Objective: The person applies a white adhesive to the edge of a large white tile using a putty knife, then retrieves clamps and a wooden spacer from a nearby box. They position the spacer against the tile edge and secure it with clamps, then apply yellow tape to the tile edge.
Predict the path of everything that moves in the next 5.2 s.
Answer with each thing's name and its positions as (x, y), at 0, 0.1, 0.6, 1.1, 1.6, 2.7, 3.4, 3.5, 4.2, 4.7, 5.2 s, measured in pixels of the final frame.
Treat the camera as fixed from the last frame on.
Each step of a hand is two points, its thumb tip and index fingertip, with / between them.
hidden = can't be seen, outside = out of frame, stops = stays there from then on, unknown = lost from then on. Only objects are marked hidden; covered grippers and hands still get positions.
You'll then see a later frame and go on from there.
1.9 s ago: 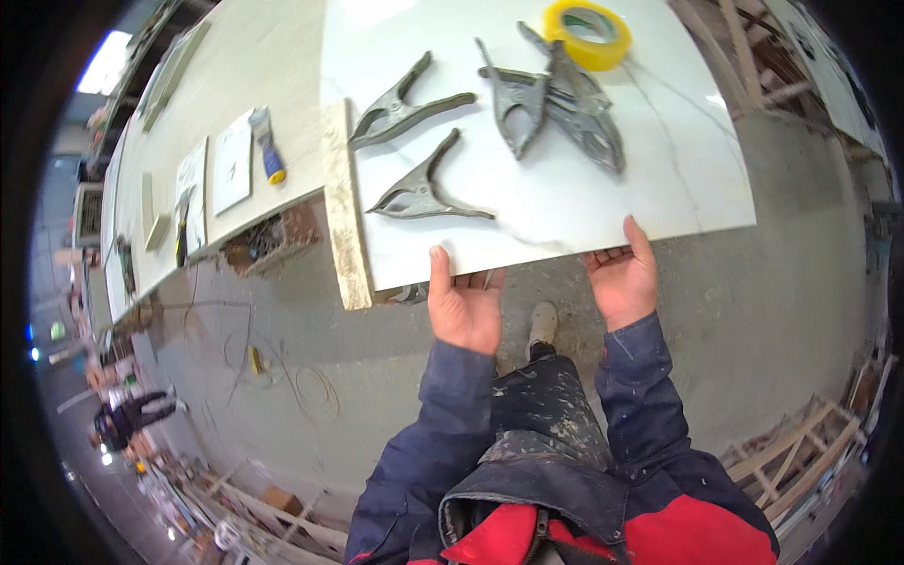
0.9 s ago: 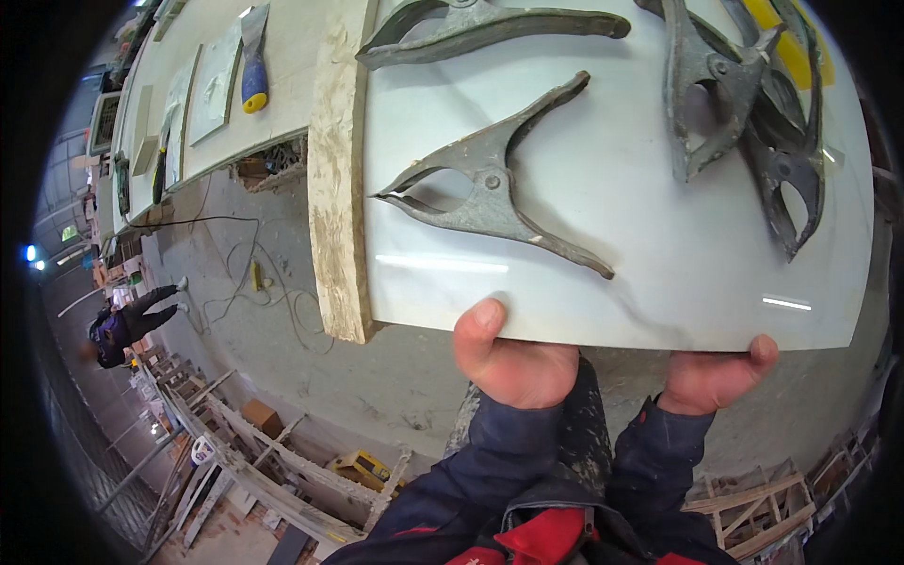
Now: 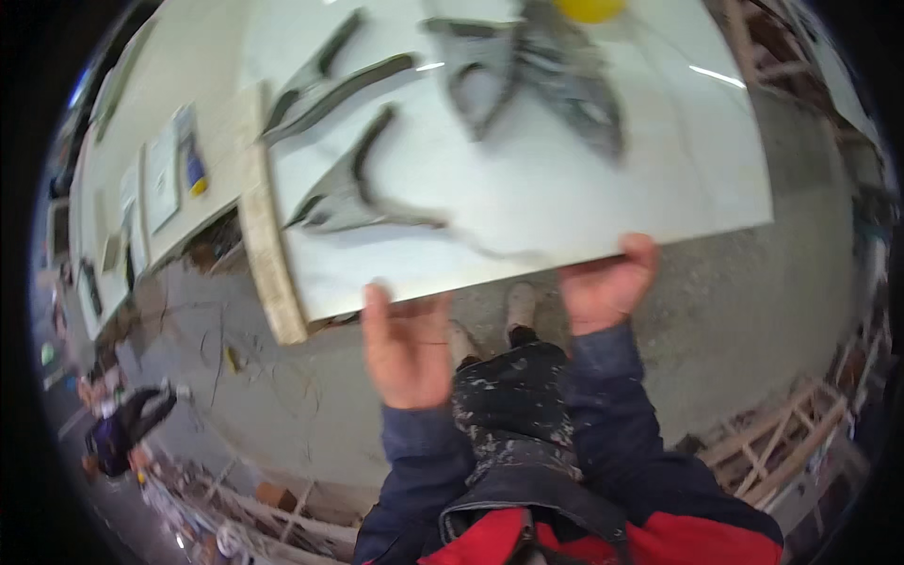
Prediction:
large white marble-pattern tile: (501, 134) (500, 129) (487, 53) (488, 15) (488, 15) (505, 84) (513, 75) (519, 70) (511, 124) (514, 138) (517, 105)
left hand: (364, 296)/(391, 268) (362, 292)/(386, 266) (346, 267)/(381, 245) (438, 353)/(456, 348) (468, 404)/(458, 390) (328, 271)/(348, 242) (322, 279)/(338, 245) (323, 280)/(339, 247) (363, 312)/(358, 259) (381, 319)/(363, 261) (391, 289)/(366, 236)
right hand: (632, 247)/(614, 197) (625, 241)/(610, 196) (590, 232)/(581, 221) (718, 313)/(700, 332) (619, 360)/(614, 339) (707, 215)/(683, 182) (707, 221)/(679, 178) (707, 222)/(680, 177) (750, 252)/(724, 201) (760, 255)/(737, 200) (749, 230)/(727, 184)

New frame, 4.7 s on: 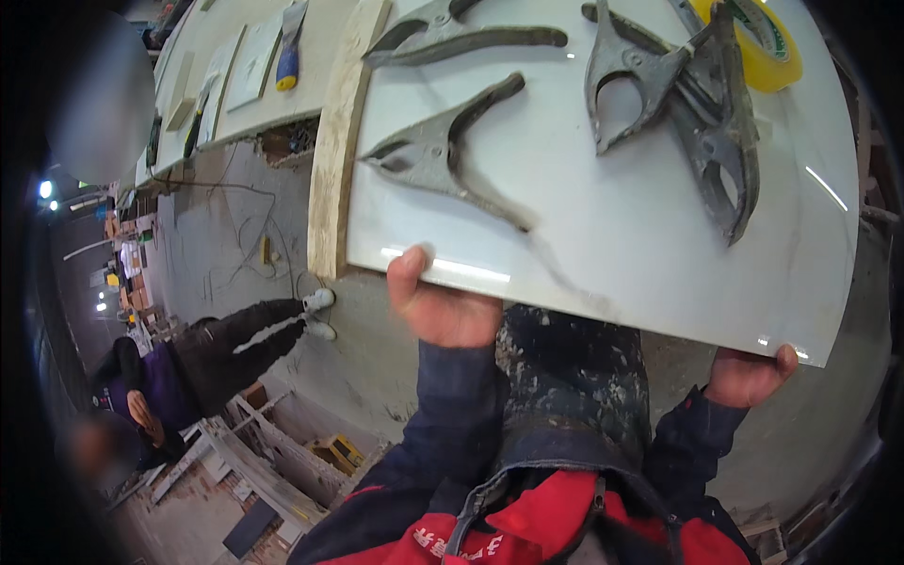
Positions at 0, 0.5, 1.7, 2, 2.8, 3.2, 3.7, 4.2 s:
large white marble-pattern tile: (600, 148) (614, 121) outside outside (589, 2) outside outside (597, 2)
grey metal spring clamp: (445, 31) (445, 31) (452, 35) (478, 30) (323, 229) (307, 200) (308, 179) (340, 166)
left hand: (412, 257)/(418, 200) (432, 235)/(429, 181) (459, 221)/(453, 183) (481, 221)/(477, 183) (508, 234)/(502, 183) (479, 230)/(480, 177) (506, 226)/(504, 174) (493, 222)/(491, 182)
right hand: (781, 357)/(782, 296) (781, 329)/(779, 276) (552, 40)/outside (563, 35)/outside (315, 262)/(325, 252) (322, 205)/(329, 207) (315, 172)/(328, 177) (333, 154)/(358, 155)

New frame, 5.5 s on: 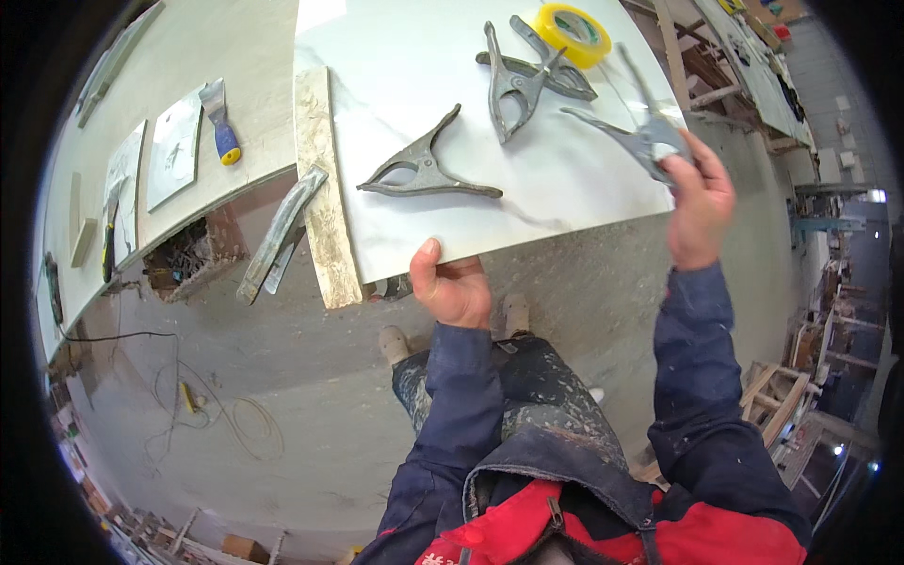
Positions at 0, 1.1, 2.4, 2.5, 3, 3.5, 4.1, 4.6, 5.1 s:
large white marble-pattern tile: (473, 99) (441, 61) stops
grey metal spring clamp: (647, 134) (419, 471) (321, 301) stops
left hand: (429, 246)/(423, 213) (354, 106)/(350, 74) (382, 89)/(382, 47) (373, 91)/(370, 51) (331, 347)/(322, 312) (344, 287)/(345, 275) (343, 291)/(341, 275) (363, 309)/(344, 278) (404, 425)/(411, 392)
right hand: (673, 161)/(679, 133) (366, 500)/(370, 447) (300, 330)/(320, 296) (342, 344)/(354, 315) (462, 236)/(449, 228) (444, 234)/(439, 228) (443, 234)/(438, 227) (457, 229)/(445, 229) (518, 287)/(505, 290)

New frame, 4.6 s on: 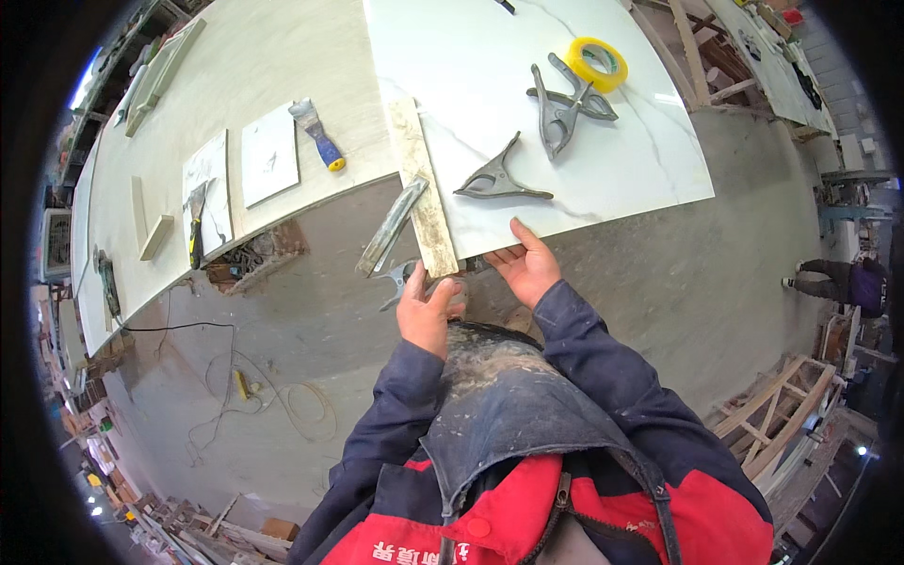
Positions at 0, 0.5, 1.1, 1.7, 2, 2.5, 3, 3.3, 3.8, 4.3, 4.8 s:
grey metal spring clamp: (557, 116) (557, 116) (557, 116) (541, 104) (510, 92) (583, 53) (644, 56) (639, 43) outside outside outside
grey metal spring clamp: (583, 97) (583, 97) (583, 97) (583, 97) (544, 101) (621, 59) (656, 49) (640, 30) outside outside outside
left hand: (450, 282)/(429, 261) (479, 370)/(482, 347) (438, 327)/(437, 292) (526, 136)/(518, 93) (500, 111)/(485, 99) (577, 83)/(557, 78) (635, 63)/(622, 60) (630, 45)/(617, 49) outside outside outside
right hand: (516, 224)/(505, 224) (562, 268)/(552, 271) (595, 252)/(598, 236) (709, 294)/(707, 288) (747, 284)/(744, 279) (773, 206)/(769, 202) (760, 117)/(756, 115) (730, 48)/(724, 47) outside outside outside

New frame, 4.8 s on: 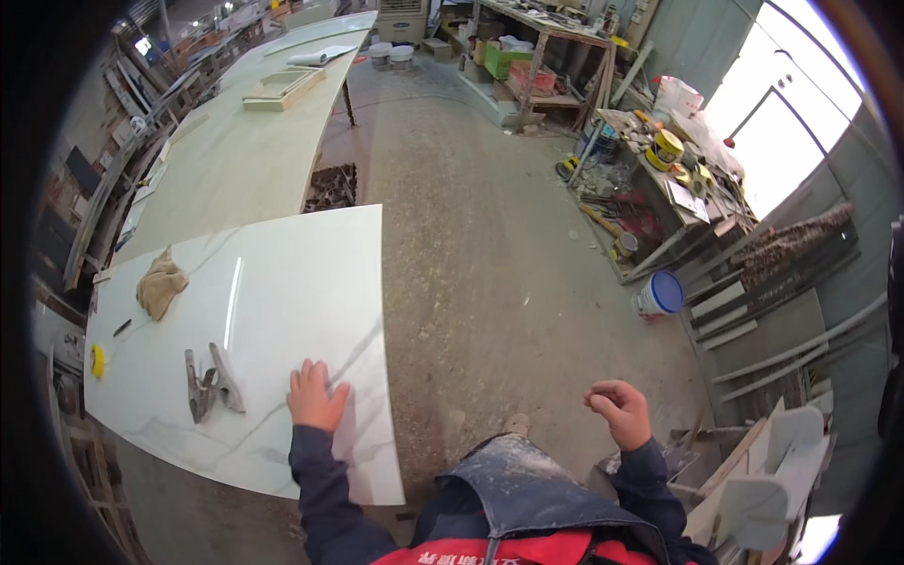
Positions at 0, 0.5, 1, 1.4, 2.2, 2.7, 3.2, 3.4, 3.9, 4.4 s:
L-shaped wooden spacer: hidden hidden (306, 86) (306, 86) (282, 91) (242, 36) (371, 123) (421, 197) (377, 498) (335, 458)
left hand: (341, 385)/(314, 359) (380, 297)/(344, 289) (369, 274)/(334, 293) (330, 288)/(307, 315) (452, 196)/(463, 216) (491, 216)/(505, 236) (426, 142)/(397, 146) (466, 212)/(446, 244) (466, 507)/(439, 528) (370, 503)/(348, 494)
right hand: (599, 399)/(596, 392) (618, 255)/(613, 256) (429, 109)/(424, 113) (354, 78)/(350, 78) (301, 84)/(300, 82) (265, 41)/(265, 39) (324, 110)/(323, 100) (360, 182)/(359, 172) (317, 385)/(295, 388) (492, 402)/(487, 398)

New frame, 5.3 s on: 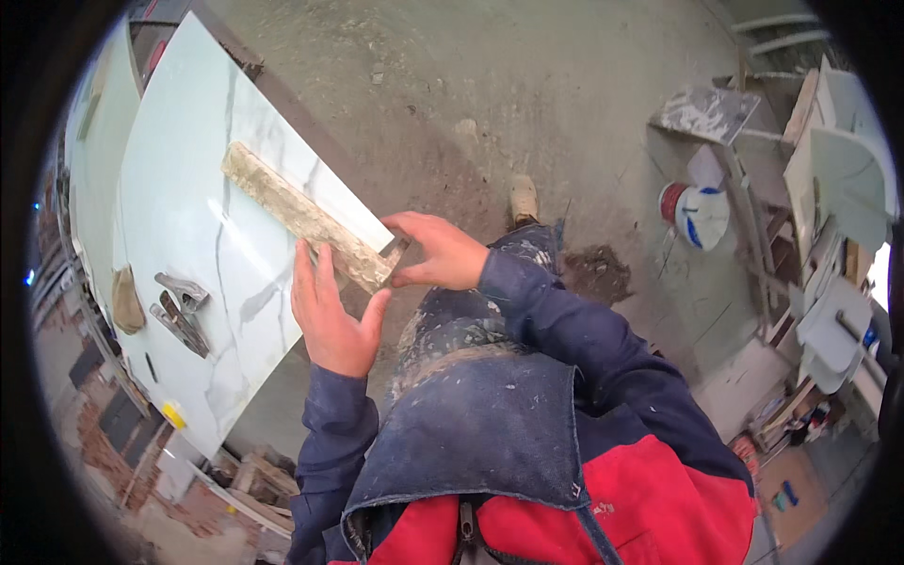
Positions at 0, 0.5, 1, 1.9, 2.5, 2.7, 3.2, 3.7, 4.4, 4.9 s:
large white marble-pattern tile: (205, 240) (205, 240) (205, 240) (231, 259) (242, 230) (234, 235) (217, 254) stops
grey metal spring clamp: (184, 292) (184, 292) (184, 292) (184, 292) (184, 292) (184, 292) (184, 292) (184, 292) (184, 292) (144, 63)
L-shaped wooden spacer: (308, 216) (310, 214) (302, 209) (302, 209) (302, 209) (302, 209) (289, 214) (282, 211) (379, 212) (303, 198)
left hand: (384, 298)/(329, 244) (354, 299)/(313, 241) (285, 363)/(258, 366) (254, 376)/(257, 349) (254, 377)/(255, 351) (248, 374)/(252, 347) (334, 304)/(334, 273) (365, 284)/(346, 267) (410, 251)/(381, 238) (391, 257)/(365, 244)
right hand: (403, 275)/(389, 227) (372, 289)/(363, 253) (390, 276)/(396, 240) (336, 295)/(332, 276) (391, 289)/(403, 252) (408, 262)/(419, 212) (370, 287)/(356, 258) (400, 257)/(391, 221) (178, 299)/(167, 318) (179, 128)/(151, 73)

